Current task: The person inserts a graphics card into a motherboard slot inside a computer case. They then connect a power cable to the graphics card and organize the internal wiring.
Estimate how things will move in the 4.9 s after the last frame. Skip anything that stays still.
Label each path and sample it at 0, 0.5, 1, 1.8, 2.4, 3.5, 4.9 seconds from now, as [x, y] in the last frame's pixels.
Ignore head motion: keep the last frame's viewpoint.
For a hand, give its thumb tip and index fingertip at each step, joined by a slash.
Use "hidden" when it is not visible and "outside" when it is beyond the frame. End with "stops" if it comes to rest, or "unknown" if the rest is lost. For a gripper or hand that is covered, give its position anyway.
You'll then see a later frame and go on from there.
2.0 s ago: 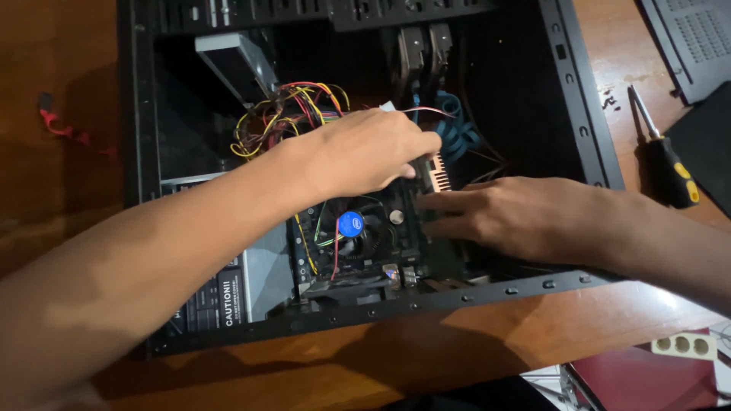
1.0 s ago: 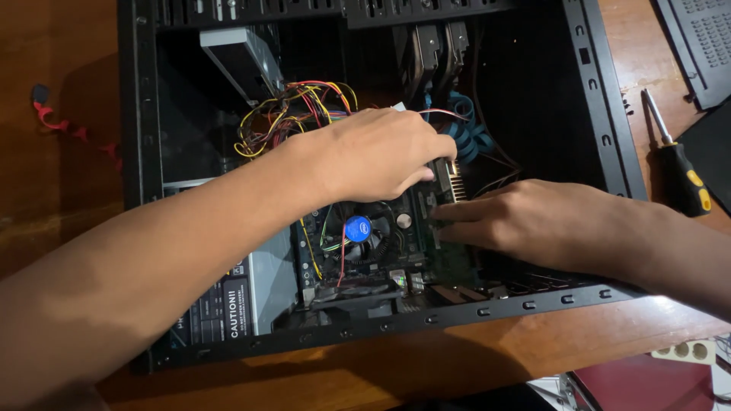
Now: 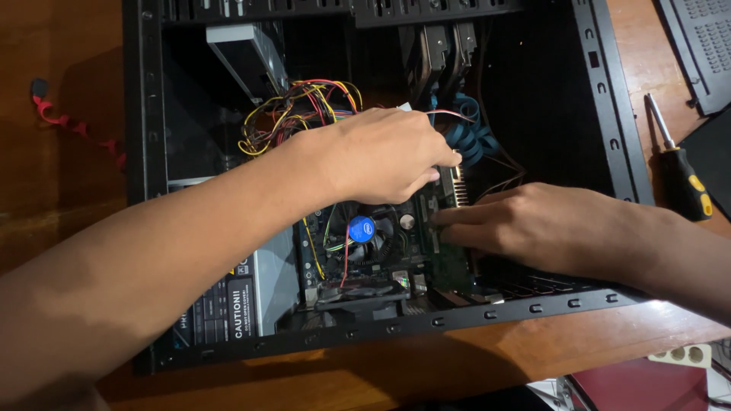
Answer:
left hand: [429, 172]/[438, 173] [420, 174]/[453, 171] [419, 184]/[451, 165] [425, 184]/[430, 175] [429, 184]/[430, 177] [413, 187]/[411, 185] [384, 179]/[388, 196]
right hand: [482, 242]/[447, 242] [485, 235]/[439, 238] [486, 230]/[441, 228] [483, 233]/[442, 231] [439, 216]/[496, 206] [438, 215]/[445, 153] [441, 231]/[453, 170]

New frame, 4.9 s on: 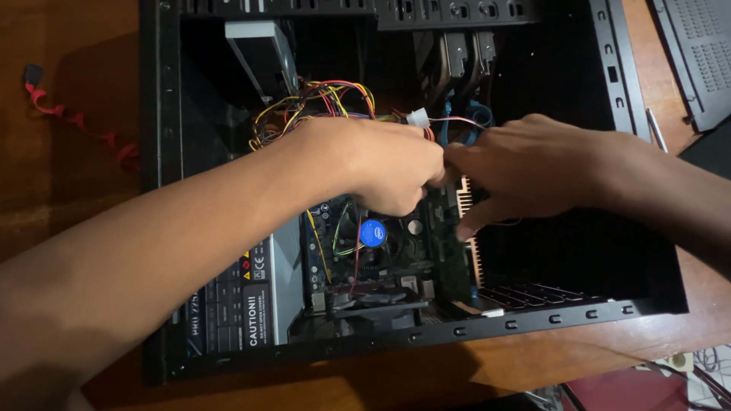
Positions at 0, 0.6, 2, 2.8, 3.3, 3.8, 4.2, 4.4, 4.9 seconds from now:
left hand: [404, 185]/[406, 201] [401, 186]/[385, 201] [412, 198]/[394, 202] [413, 204]/[394, 206] [422, 194]/[394, 202] [424, 205]/[398, 201] [435, 218]/[419, 199] [432, 216]/[427, 198] [436, 211]/[431, 192]
right hand: [456, 238]/[468, 178] [447, 237]/[441, 189] [453, 240]/[453, 193] [453, 241]/[451, 191] [452, 261]/[440, 181] [449, 260]/[451, 179] [456, 261]/[466, 181] [455, 262]/[454, 178] [456, 261]/[459, 179]

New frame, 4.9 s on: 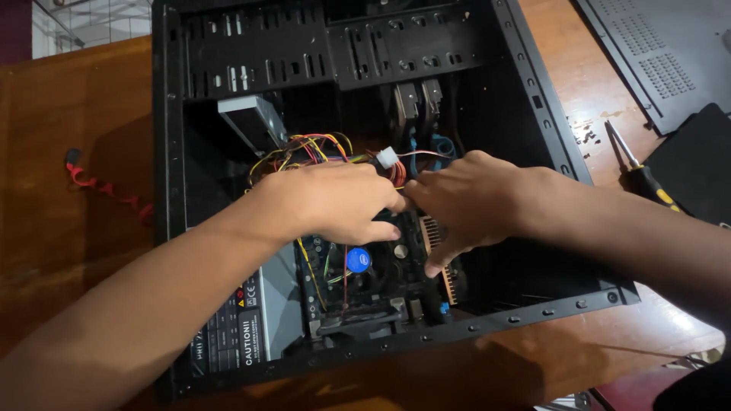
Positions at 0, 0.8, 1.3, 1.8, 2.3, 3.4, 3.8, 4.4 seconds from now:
left hand: [397, 235]/[397, 219] [401, 213]/[395, 206] [393, 214]/[385, 201] [392, 220]/[376, 209] [390, 213]/[383, 199] [383, 217]/[373, 207] [388, 224]/[373, 217] [391, 231]/[361, 243]
right hand: [427, 278]/[424, 205] [429, 277]/[438, 201] [426, 283]/[438, 204] [431, 275]/[435, 202] [431, 265]/[440, 203] [414, 212]/[422, 187] [414, 210]/[427, 184] [415, 204]/[426, 187]

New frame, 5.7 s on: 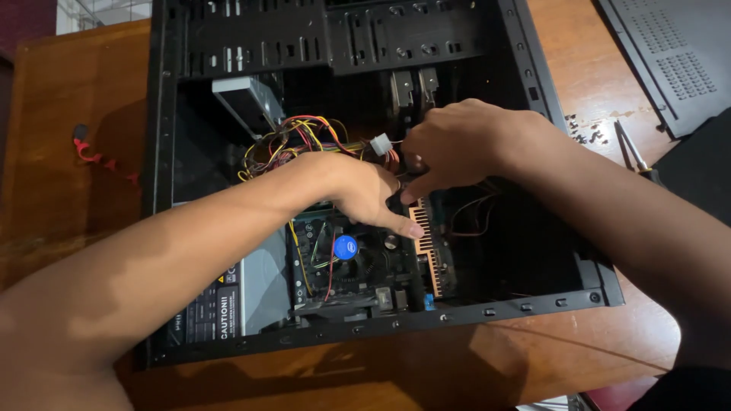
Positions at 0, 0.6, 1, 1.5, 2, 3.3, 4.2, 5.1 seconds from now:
left hand: [422, 229]/[372, 215] [420, 236]/[368, 224] [419, 224]/[370, 213] [423, 246]/[409, 198] [430, 236]/[414, 241] [409, 245]/[394, 244] [411, 225]/[407, 221] [416, 229]/[417, 224]
right hand: [400, 194]/[431, 171] [401, 193]/[421, 171] [399, 185]/[414, 172] [454, 175]/[456, 149] [465, 167]/[464, 144] [459, 167]/[460, 144] stops

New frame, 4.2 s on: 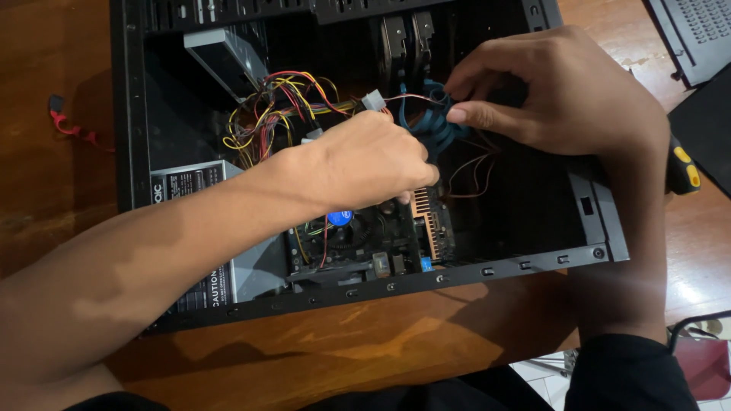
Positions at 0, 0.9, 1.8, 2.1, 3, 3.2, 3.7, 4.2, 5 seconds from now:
coiled blue SATA cables: [435, 119] [430, 119] [434, 118] [438, 120] [446, 94] [442, 90] [437, 93] [438, 107] [395, 110]
left hand: [406, 187]/[401, 183] [410, 192]/[412, 185] [419, 214]/[420, 131] [421, 214]/[422, 126] [429, 215]/[409, 153] [426, 216]/[392, 166] [429, 225]/[395, 172] [428, 220]/[382, 171] [244, 118]/[237, 100]
right hand: [454, 120]/[454, 94] [453, 121]/[454, 92] [452, 125]/[453, 97] [453, 124]/[454, 97] [455, 125]/[454, 93] [456, 127]/[453, 92] [454, 127]/[451, 94] [455, 126]/[454, 94] [402, 184]/[398, 141]

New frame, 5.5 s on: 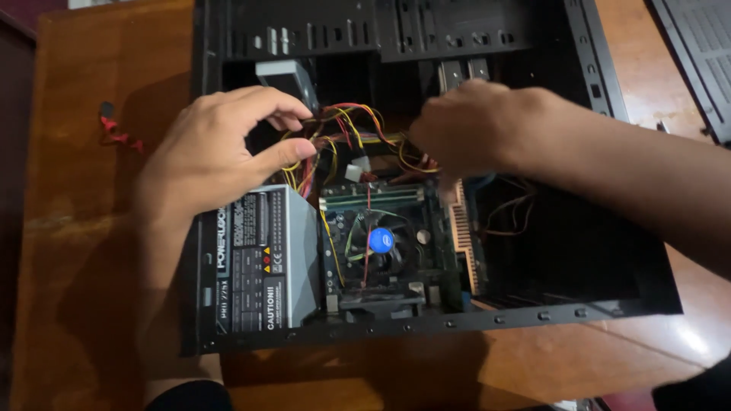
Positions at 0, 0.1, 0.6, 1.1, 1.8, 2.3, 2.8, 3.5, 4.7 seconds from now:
bundle of multicolored power cables: [337, 137] [337, 135] [336, 129] [330, 125] [329, 120] [325, 127] [333, 121] [326, 129] [301, 121]
left hand: [310, 145]/[304, 122] [310, 146]/[304, 121] [306, 143]/[300, 120] [313, 135]/[297, 122] [316, 131]/[301, 95] [318, 131]/[311, 125] [334, 110]/[312, 133] [314, 86]/[316, 97] [298, 55]/[306, 85]
right hand: [440, 212]/[461, 149] [416, 182]/[441, 123] [396, 124]/[413, 124] [355, 141]/[368, 101] [349, 136]/[362, 122] [335, 144]/[357, 138] [347, 105]/[357, 107] [376, 173]/[402, 159] [298, 157]/[301, 160]

